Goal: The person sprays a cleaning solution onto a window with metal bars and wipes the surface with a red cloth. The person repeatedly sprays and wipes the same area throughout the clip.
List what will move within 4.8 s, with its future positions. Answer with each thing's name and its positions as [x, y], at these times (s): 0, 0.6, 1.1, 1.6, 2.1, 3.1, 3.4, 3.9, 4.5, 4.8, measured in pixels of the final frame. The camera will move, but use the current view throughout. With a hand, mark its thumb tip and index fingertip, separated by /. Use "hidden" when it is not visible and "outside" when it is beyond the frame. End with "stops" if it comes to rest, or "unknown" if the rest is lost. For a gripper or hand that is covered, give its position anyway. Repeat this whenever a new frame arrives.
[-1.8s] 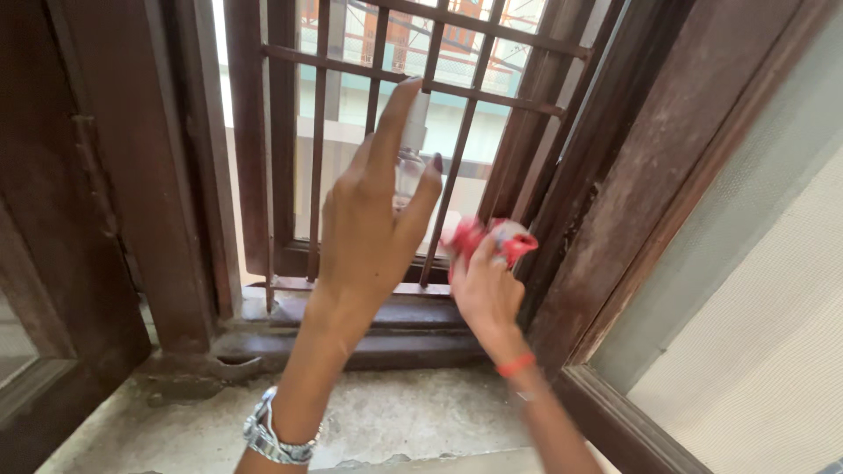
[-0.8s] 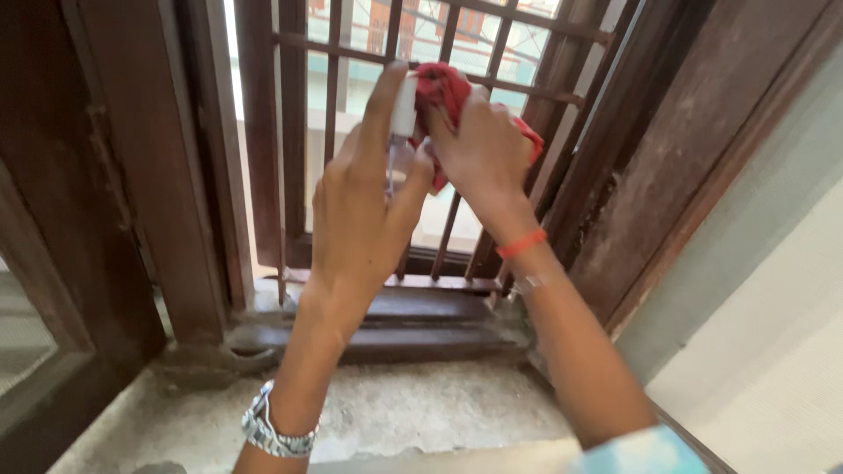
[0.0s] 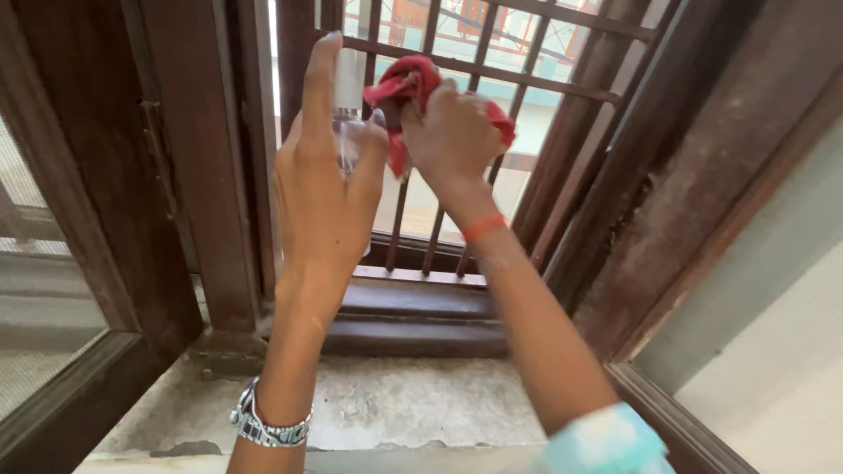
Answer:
clear spray bottle with white nozzle: [346, 145] [351, 142] [306, 144] [323, 142] [348, 153] [392, 163] [390, 160] [384, 148] [425, 165] [440, 161]
red cloth: [424, 100] [418, 256] [378, 117] [395, 193] [420, 222] [424, 279] [512, 110] [461, 243] [498, 254] [574, 153]
left hand: [364, 125]/[326, 37] [379, 124]/[329, 30] [329, 126]/[280, 38] [352, 121]/[295, 33] [377, 132]/[329, 47] [418, 145]/[381, 57] [414, 135]/[377, 49] [405, 136]/[373, 51] [450, 145]/[423, 62] [465, 153]/[437, 70]
right hand: [405, 102]/[442, 109] [371, 253]/[394, 255] [328, 132]/[343, 109] [395, 195]/[395, 186] [361, 227]/[402, 192] [426, 270]/[451, 274] [493, 106]/[516, 118] [463, 238]/[481, 245] [487, 255]/[502, 243] [552, 188]/[577, 141]

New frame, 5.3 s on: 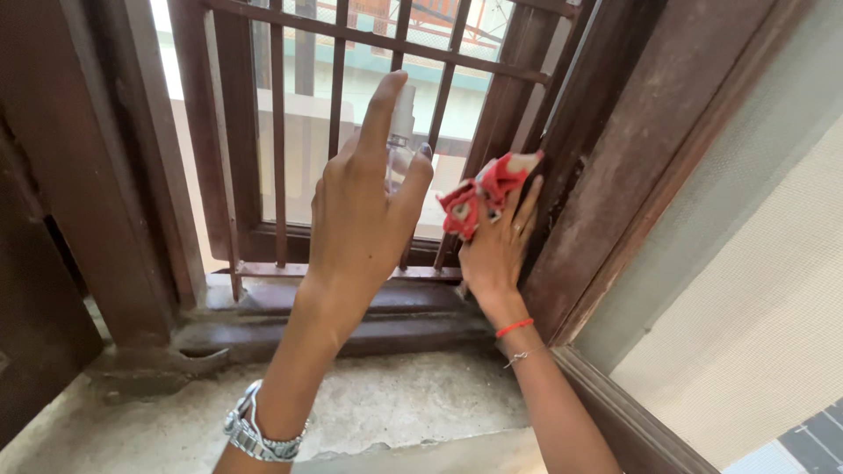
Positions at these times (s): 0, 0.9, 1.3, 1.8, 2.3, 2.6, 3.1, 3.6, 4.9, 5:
clear spray bottle with white nozzle: [398, 170] [407, 181] [408, 184] [390, 188] [376, 181] [365, 166] [355, 159] [362, 165] stops
red cloth: [489, 191] [426, 251] [442, 221] [392, 291] [395, 267] [349, 247] [249, 201] [259, 217] hidden hidden
left hand: [423, 157]/[393, 72] [431, 175]/[415, 86] [433, 179]/[420, 94] [416, 180]/[400, 97] [402, 173]/[385, 91] [393, 159]/[363, 75] [385, 144]/[354, 57] [387, 146]/[358, 56] [378, 150]/[349, 64] [379, 158]/[353, 72]
right hand: [471, 234]/[481, 186] [426, 270]/[419, 243] [440, 257]/[456, 203] [410, 310]/[395, 288] [339, 290]/[333, 270] [305, 275]/[314, 226] [265, 268]/[271, 242] [258, 278]/[251, 246] [291, 278]/[301, 245] [291, 288]/[296, 254]

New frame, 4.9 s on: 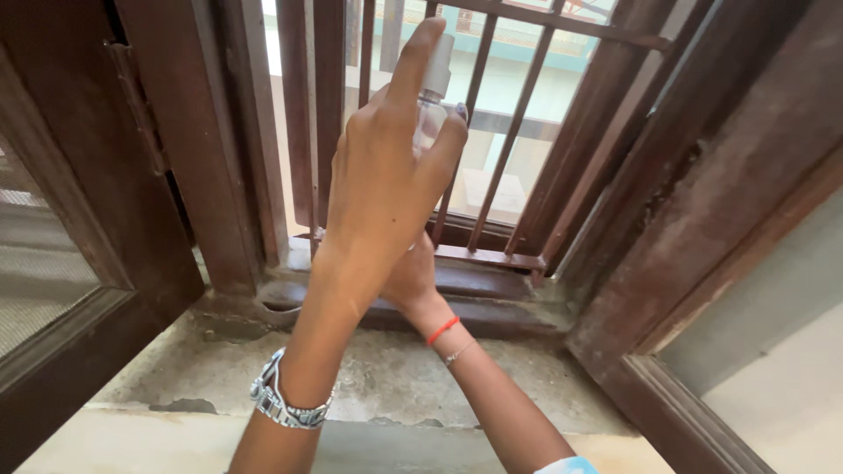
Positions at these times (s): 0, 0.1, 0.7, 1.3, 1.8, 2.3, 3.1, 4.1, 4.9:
clear spray bottle with white nozzle: [424, 132] [427, 134] [436, 141] [424, 148] [434, 142] [429, 143] [426, 146] [464, 133] [448, 113]
red cloth: hidden hidden [487, 158] [435, 223] [507, 177] [490, 206] [584, 157] [521, 246] [569, 150]
left hand: [453, 113]/[430, 10] [453, 123]/[433, 22] [456, 127]/[431, 55] [440, 145]/[428, 81] [449, 140]/[433, 76] [444, 137]/[433, 72] [444, 137]/[429, 74] [484, 123]/[470, 31] [473, 94]/outside
right hand: [352, 247]/[364, 215] [351, 257]/[358, 224] [439, 220]/[443, 182] [402, 265]/[403, 250] [478, 215]/[477, 179] [476, 231]/[482, 237] [507, 202]/[557, 140] [508, 216]/[529, 218] [549, 138]/[594, 120]

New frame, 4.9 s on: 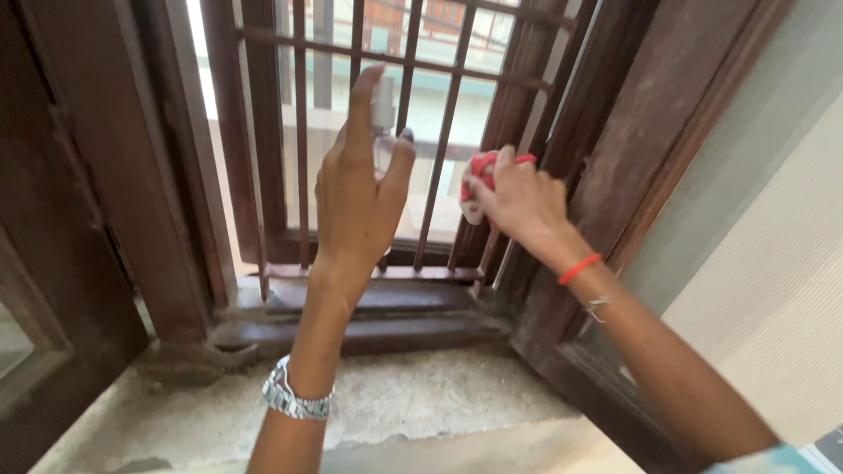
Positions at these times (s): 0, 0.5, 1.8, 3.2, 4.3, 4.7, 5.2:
clear spray bottle with white nozzle: [381, 161] [350, 172] [191, 160] [280, 152] [285, 171] [311, 160] [325, 164]
red cloth: [487, 178] [443, 175] [374, 207] [276, 250] [348, 194] [370, 250] [391, 166]
left hand: [399, 144]/[373, 72] [374, 150]/[339, 77] [200, 131]/[90, 87] [296, 121]/[237, 53] [263, 122]/[279, 86] [325, 121]/[260, 34] [344, 141]/[292, 74]
right hand: [470, 169]/[503, 152] [419, 174]/[455, 171] [360, 182]/[398, 182] [312, 195]/[326, 185] [332, 214]/[360, 184] [359, 218]/[380, 210] [375, 169]/[412, 160]

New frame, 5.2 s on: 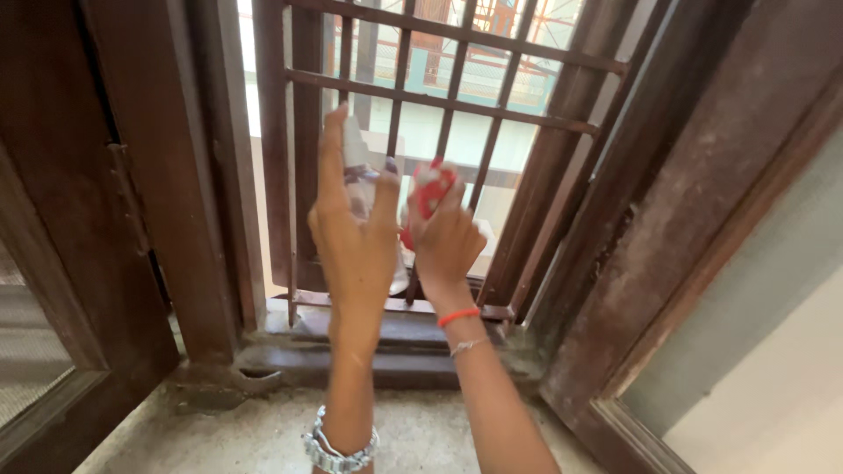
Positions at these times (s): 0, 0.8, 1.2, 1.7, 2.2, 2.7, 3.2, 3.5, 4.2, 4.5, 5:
clear spray bottle with white nozzle: [366, 200] [389, 203] [366, 206] [431, 206] [425, 204] [445, 197] [419, 203] [397, 200] [350, 190] [356, 194] [264, 188]
red cloth: [429, 195] [469, 208] [461, 287] [537, 158] [488, 277] [493, 135] [458, 280] [444, 139] [419, 227] [397, 162] [367, 214]
left hand: [386, 178]/[342, 113] [408, 179]/[370, 114] [387, 174]/[340, 111] [454, 191]/[425, 127] [453, 176]/[416, 105] [463, 184]/[433, 115] [439, 178]/[400, 104] [418, 179]/[376, 109] [369, 163]/[318, 88] [371, 175]/[336, 98] [286, 154]/[228, 63]
right hand: [414, 197]/[451, 190] [447, 214]/[490, 198] [443, 298]/[469, 284] [508, 170]/[567, 157] [472, 289]/[513, 278] [467, 155]/[521, 136] [441, 274]/[476, 273] [417, 161]/[472, 132] [402, 228]/[443, 210] [369, 191]/[405, 151] [362, 229]/[391, 212]

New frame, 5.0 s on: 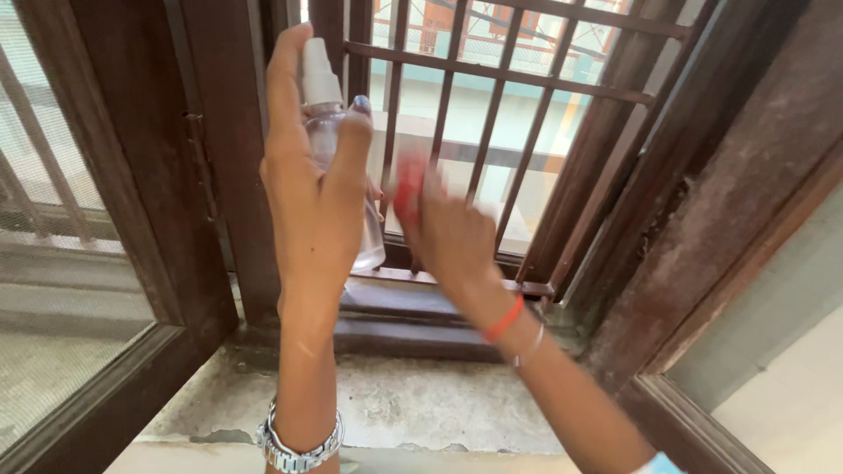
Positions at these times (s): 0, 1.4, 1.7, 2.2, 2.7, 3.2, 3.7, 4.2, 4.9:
clear spray bottle with white nozzle: [335, 155] [393, 170] [428, 174] [453, 173] [462, 170] [459, 170] [467, 172] [481, 179] [491, 169]
red cloth: [411, 188] [441, 120] [452, 114] [473, 104] [475, 251] [515, 122] [514, 234] [556, 181] [617, 63]
left hand: [356, 122]/[303, 35] [418, 132]/[367, 72] [454, 141]/[409, 68] [472, 145]/[436, 70] [488, 138]/[450, 72] [480, 152]/[450, 77] [492, 147]/[461, 70] [501, 162]/[476, 89] [523, 141]/[493, 57]
right hand: [406, 203]/[433, 186] [416, 148]/[468, 126] [390, 258]/[398, 243] [451, 134]/[504, 85] [427, 289]/[448, 275] [494, 143]/[550, 124] [504, 228]/[546, 220] [535, 193]/[582, 165] [619, 103]/[631, 24]

